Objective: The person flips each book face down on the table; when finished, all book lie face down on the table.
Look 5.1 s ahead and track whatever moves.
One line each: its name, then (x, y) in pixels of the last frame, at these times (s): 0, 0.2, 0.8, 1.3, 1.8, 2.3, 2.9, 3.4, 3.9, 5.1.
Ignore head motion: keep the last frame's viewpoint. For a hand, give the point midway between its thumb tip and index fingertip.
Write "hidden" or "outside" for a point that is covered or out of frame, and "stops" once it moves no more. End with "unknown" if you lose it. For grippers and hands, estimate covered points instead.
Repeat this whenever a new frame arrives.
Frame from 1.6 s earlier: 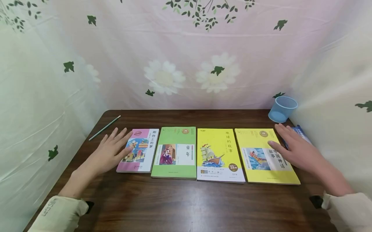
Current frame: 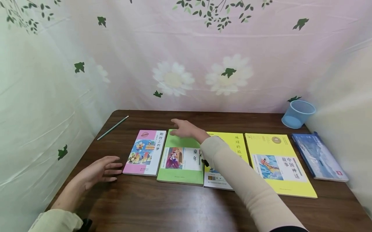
left hand: (118, 159) (117, 162) (116, 170) (116, 170) (117, 170) (120, 169) (118, 168) (116, 167) (113, 166) (112, 167)
right hand: (172, 126) (165, 130) (156, 137) (157, 134) stops

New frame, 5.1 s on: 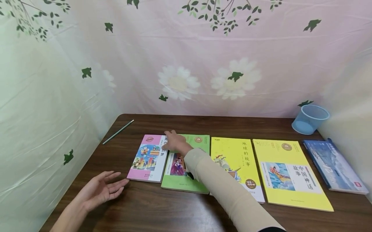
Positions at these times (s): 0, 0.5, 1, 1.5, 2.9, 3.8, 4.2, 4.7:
left hand: (117, 173) (118, 170) (119, 172) (122, 171) (129, 159) (134, 159) (138, 161) (141, 162)
right hand: (165, 140) (165, 140) (165, 140) (165, 140) (166, 136) (159, 127) (155, 124) (154, 126)

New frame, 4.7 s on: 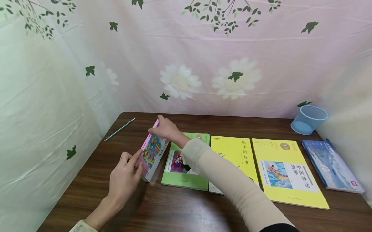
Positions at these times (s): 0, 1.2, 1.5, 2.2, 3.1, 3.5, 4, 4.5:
left hand: (143, 159) (150, 161) (152, 163) (158, 168) (137, 162) (138, 164) (142, 166) (137, 166)
right hand: (155, 124) (160, 121) (163, 123) stops

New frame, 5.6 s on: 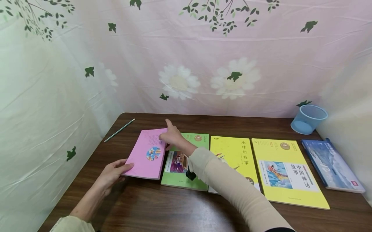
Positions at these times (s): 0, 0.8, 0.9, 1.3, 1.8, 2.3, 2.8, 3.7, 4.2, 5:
left hand: (132, 164) (129, 163) (128, 164) (128, 165) (127, 168) (127, 167) (126, 167) (126, 166) (126, 168) (124, 173)
right hand: (165, 128) (166, 131) (165, 131) (165, 132) (164, 134) stops

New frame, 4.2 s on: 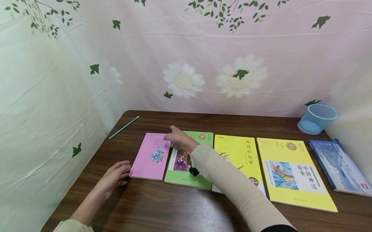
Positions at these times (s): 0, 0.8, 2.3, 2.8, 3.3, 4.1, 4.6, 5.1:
left hand: (130, 165) (128, 170) (162, 174) (164, 176) (163, 177) (161, 177) stops
right hand: (169, 133) (169, 134) (206, 131) (207, 136) stops

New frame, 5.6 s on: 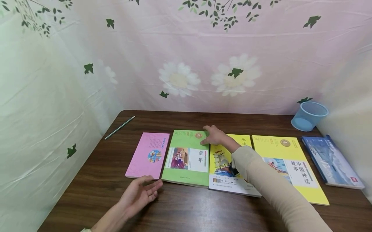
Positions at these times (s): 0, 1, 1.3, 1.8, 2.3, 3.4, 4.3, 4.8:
left hand: (153, 178) (161, 173) (166, 170) (168, 163) (164, 160) (166, 161) (173, 160) (177, 160)
right hand: (205, 135) (205, 134) (205, 134) (206, 133) (205, 133) (175, 120) (179, 113) (181, 112)

